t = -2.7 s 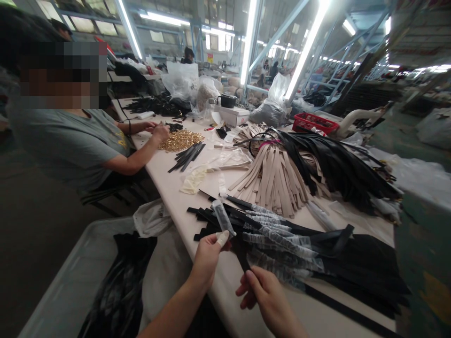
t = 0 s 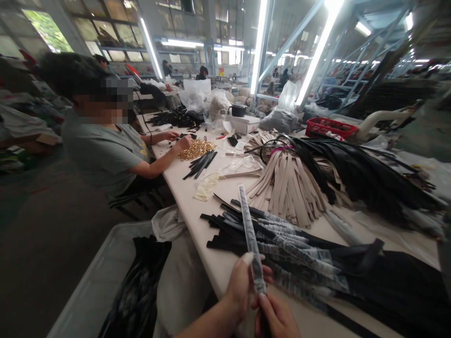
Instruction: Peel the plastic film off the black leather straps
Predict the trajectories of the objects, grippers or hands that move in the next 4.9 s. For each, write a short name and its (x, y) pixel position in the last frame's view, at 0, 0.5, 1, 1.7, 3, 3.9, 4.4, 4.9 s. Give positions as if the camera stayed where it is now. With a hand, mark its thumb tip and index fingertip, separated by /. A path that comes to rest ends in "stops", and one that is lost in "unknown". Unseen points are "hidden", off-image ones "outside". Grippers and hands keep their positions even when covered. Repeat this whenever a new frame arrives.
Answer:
black leather strap: (261, 299) (263, 302) (264, 305) (265, 286) (325, 239) hidden hidden hidden
clear plastic film sleeve: (250, 237) (253, 238) (253, 242) (246, 233) (287, 224) hidden hidden hidden
black leather strap: hidden hidden hidden hidden hidden (323, 181) (315, 212) (297, 281)
clear plastic film sleeve: hidden hidden hidden hidden hidden (236, 165) (216, 173) (239, 189)
left hand: (252, 255)/(263, 262) (256, 264)/(263, 273) (258, 267)/(264, 275) (237, 225)/(248, 228) (278, 236)/(280, 219) (235, 185)/(237, 179) (201, 181)/(201, 179) (240, 210)/(240, 210)
right hand: (261, 293)/(252, 311) (262, 291)/(255, 312) (262, 294)/(256, 314) (253, 258)/(251, 265) (409, 220)/(411, 218) (331, 197)/(331, 192) unknown

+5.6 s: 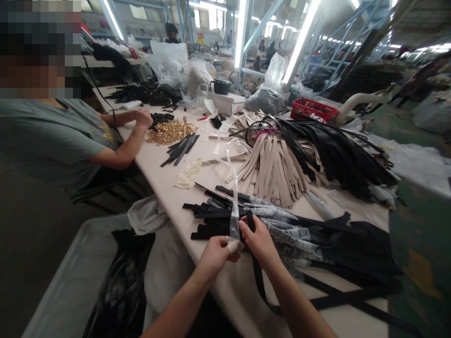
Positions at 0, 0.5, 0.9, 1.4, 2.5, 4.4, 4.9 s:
black leather strap: (261, 291) (275, 323) (250, 268) (248, 263) (246, 266) (258, 273) (255, 280)
clear plastic film sleeve: (235, 192) (232, 197) (218, 204) (227, 212) (223, 209) (239, 218) (232, 228)
left hand: (240, 243)/(242, 247) (243, 230)/(245, 233) (235, 228)/(238, 230) (240, 238)/(246, 241) (242, 239)/(247, 241) (255, 247)/(263, 263) (253, 266)/(264, 281)
right hand: (243, 223)/(242, 226) (243, 247)/(238, 259) (241, 256)/(237, 268) (248, 259)/(242, 272) (249, 269)/(243, 280) unknown

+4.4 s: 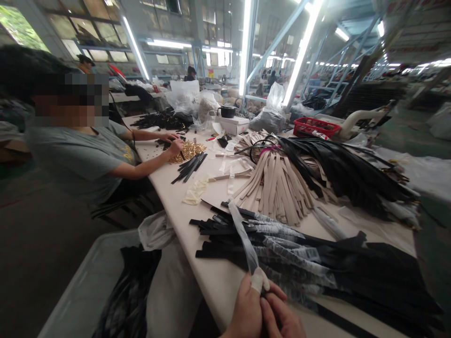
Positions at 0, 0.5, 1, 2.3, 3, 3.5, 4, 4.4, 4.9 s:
black leather strap: (261, 293) (259, 301) (261, 299) (254, 301) (273, 304) (249, 272) (251, 251) (283, 223) hidden
clear plastic film sleeve: (242, 233) (235, 244) (238, 241) (239, 234) (253, 223) (248, 252) (249, 239) (270, 226) hidden
left hand: (257, 264)/(266, 282) (256, 284)/(269, 304) (257, 275)/(267, 291) (248, 259)/(253, 268) (230, 218)/(243, 221) (270, 185)/(271, 192) (270, 213)/(271, 219) (277, 234)/(283, 231) (235, 240)/(258, 232)

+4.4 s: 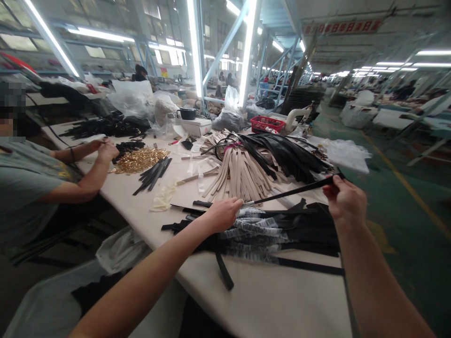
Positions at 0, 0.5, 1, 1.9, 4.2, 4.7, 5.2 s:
bundle of film-sleeved black straps: (250, 233) (251, 227) (251, 224) (253, 238) outside outside hidden
left hand: (239, 215)/(243, 211) (207, 232)/(226, 219) (218, 239)/(226, 203) (230, 274)/(227, 230) outside outside unknown
right hand: (331, 178)/(328, 179) (288, 267)/(282, 224) (283, 244)/(271, 207) (282, 238)/(273, 222) outside (151, 309)/(143, 300) (318, 220)/(333, 215)

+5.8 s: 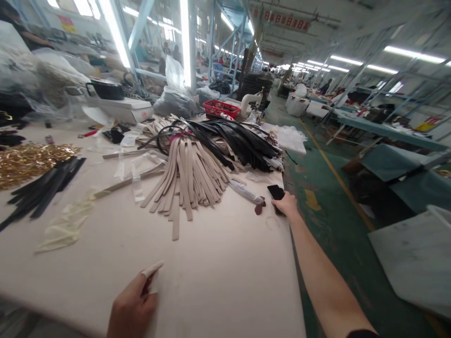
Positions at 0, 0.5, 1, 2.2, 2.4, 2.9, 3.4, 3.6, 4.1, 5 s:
black smartphone: (276, 192) (278, 195) (279, 198) (272, 199) hidden hidden hidden hidden hidden (281, 203)
black leather strap: hidden hidden hidden hidden hidden (236, 156) (236, 158) (232, 159) (237, 160) (236, 260)
clear plastic film sleeve: (137, 183) (137, 183) (137, 183) (137, 183) (137, 183) (134, 190) (139, 183) (145, 194) (140, 199) (148, 202)
left hand: (148, 292)/(159, 268) (151, 286)/(158, 268) (153, 281)/(158, 267) unknown

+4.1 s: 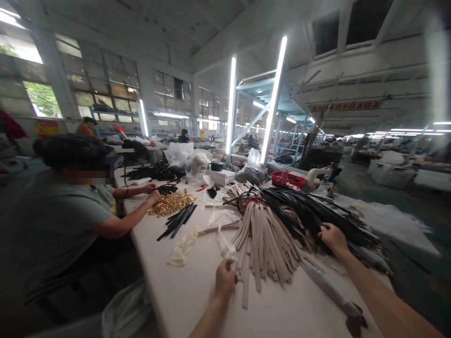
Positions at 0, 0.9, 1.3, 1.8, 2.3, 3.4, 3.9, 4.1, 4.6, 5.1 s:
black leather strap: (316, 230) outside outside outside outside outside outside outside outside (352, 328)
clear plastic film sleeve: (225, 240) (230, 246) (247, 265) (246, 272) (242, 268) (243, 269) (246, 271) (246, 270) (243, 266) (241, 265)
left hand: (238, 267)/(236, 262) (244, 263)/(241, 263) (265, 290)/(263, 295) (268, 301)/(266, 312) (260, 287)/(258, 303) (263, 303)/(258, 311) (260, 301)/(258, 300) (260, 302)/(259, 305) (260, 293)/(257, 294) (256, 289)/(257, 301)
right hand: (321, 225)/(319, 223) (286, 317)/(280, 330) (268, 298)/(269, 305) (278, 301)/(272, 310) (268, 335)/outside (281, 331)/outside (280, 329)/outside (275, 326)/outside (269, 318)/(265, 333) (262, 306)/(259, 321)

